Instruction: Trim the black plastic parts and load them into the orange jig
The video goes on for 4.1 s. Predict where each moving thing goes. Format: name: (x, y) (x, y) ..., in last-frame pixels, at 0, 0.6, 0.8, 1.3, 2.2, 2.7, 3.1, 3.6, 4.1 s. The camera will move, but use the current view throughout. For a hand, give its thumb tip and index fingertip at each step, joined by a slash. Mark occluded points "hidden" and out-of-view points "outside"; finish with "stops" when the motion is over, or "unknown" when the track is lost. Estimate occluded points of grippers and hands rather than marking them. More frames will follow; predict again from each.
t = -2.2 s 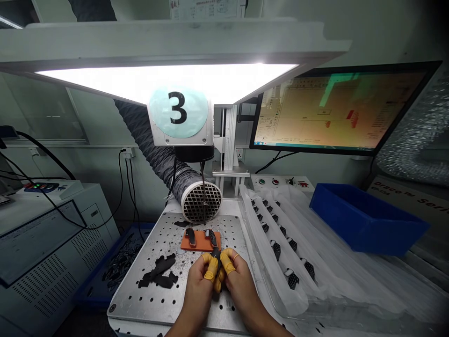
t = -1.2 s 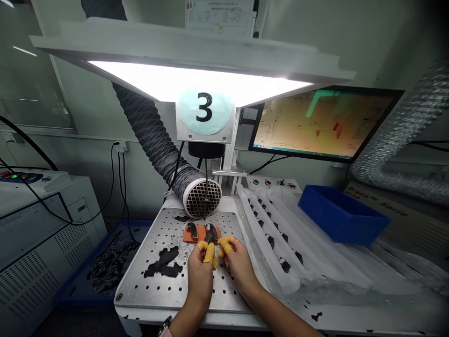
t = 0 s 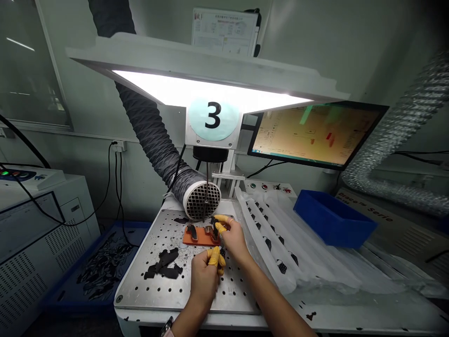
black plastic part: (214, 224) (210, 232) (210, 233) (211, 232) stops
black plastic part: (222, 253) (226, 256) (229, 258) (229, 257) (218, 244) (241, 185) (251, 171) (257, 169) (245, 203)
black plastic part: (169, 257) (169, 257) (169, 257) (169, 257) (169, 257) (173, 257) (176, 256) (184, 251) (229, 264)
left hand: (221, 250)/(223, 265) (226, 262)/(229, 279) (231, 267)/(232, 286) (230, 266)/(233, 285) (220, 257)/(223, 267) (183, 249)/(181, 255) (168, 259)/(171, 263) (178, 258)/(181, 258) (239, 273)/(229, 269)
right hand: (219, 227)/(215, 218) (216, 235)/(209, 226) (217, 234)/(209, 225) (217, 236)/(211, 225) (222, 237)/(220, 247) (246, 187)/(239, 189) (257, 176)/(261, 172) (263, 176)/(262, 172) (248, 205)/(249, 208)

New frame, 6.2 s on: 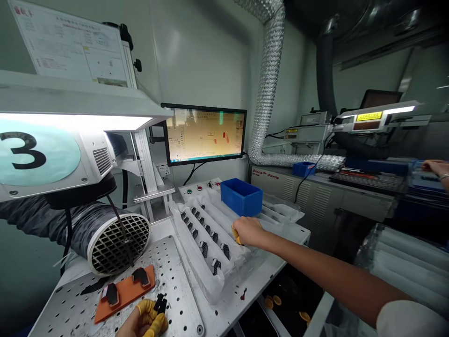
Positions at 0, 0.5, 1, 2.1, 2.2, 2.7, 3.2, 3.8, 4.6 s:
right hand: (246, 241)/(238, 240) (226, 239)/(226, 230) (200, 243)/(202, 244) (148, 286)/(154, 292) (148, 286)/(154, 292) (148, 285)/(153, 293) (145, 289)/(151, 295) (145, 291)/(152, 296) (147, 309)/(147, 307)

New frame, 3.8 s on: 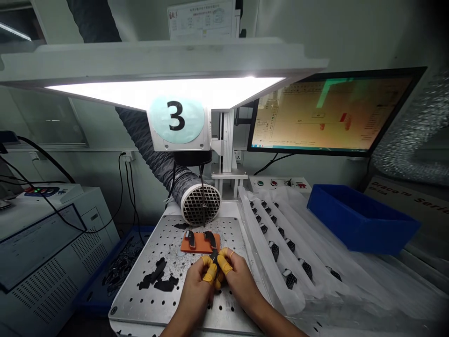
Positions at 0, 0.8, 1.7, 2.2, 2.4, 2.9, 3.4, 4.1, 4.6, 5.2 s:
right hand: (216, 256)/(219, 264) (215, 271)/(215, 270) (216, 260)/(218, 266) stops

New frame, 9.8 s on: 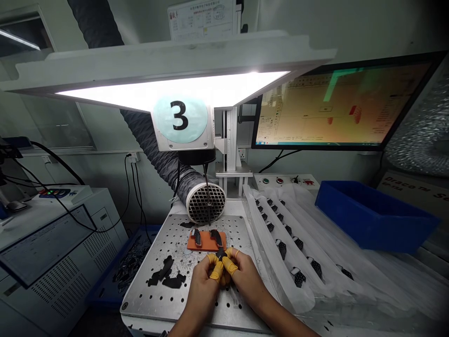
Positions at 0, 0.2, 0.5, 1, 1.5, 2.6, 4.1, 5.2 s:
left hand: (222, 271)/(223, 271) (223, 269)/(224, 271) (223, 270)/(223, 271) (223, 269)/(223, 272) (222, 270)/(223, 272) (221, 271)/(222, 273) (221, 269)/(224, 269) (194, 234)/(195, 236)

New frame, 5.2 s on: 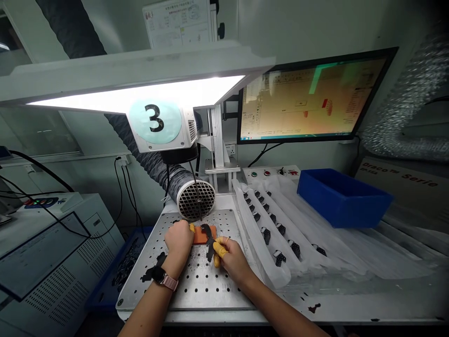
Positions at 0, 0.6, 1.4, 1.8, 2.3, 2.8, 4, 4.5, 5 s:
black plastic part: (210, 248) (211, 247) (208, 249) (193, 248) (187, 229) (187, 230) (189, 231) (186, 231) (185, 226)
black plastic part: (188, 227) (187, 224) (212, 272) (212, 272) (212, 272) (212, 272) (207, 268) (207, 267) (209, 265)
left hand: (186, 229)/(187, 232) (188, 227)/(185, 230) (205, 251)/(206, 245) (195, 247)/(194, 244) (186, 231)/(184, 225) (185, 234)/(186, 233) (184, 237)/(186, 238) stops
right hand: (213, 242)/(215, 251) (214, 241)/(216, 251) (210, 245)/(209, 255) (213, 249)/(212, 256) (220, 251)/(216, 255) (218, 248)/(216, 254) (216, 268)/(212, 263) stops

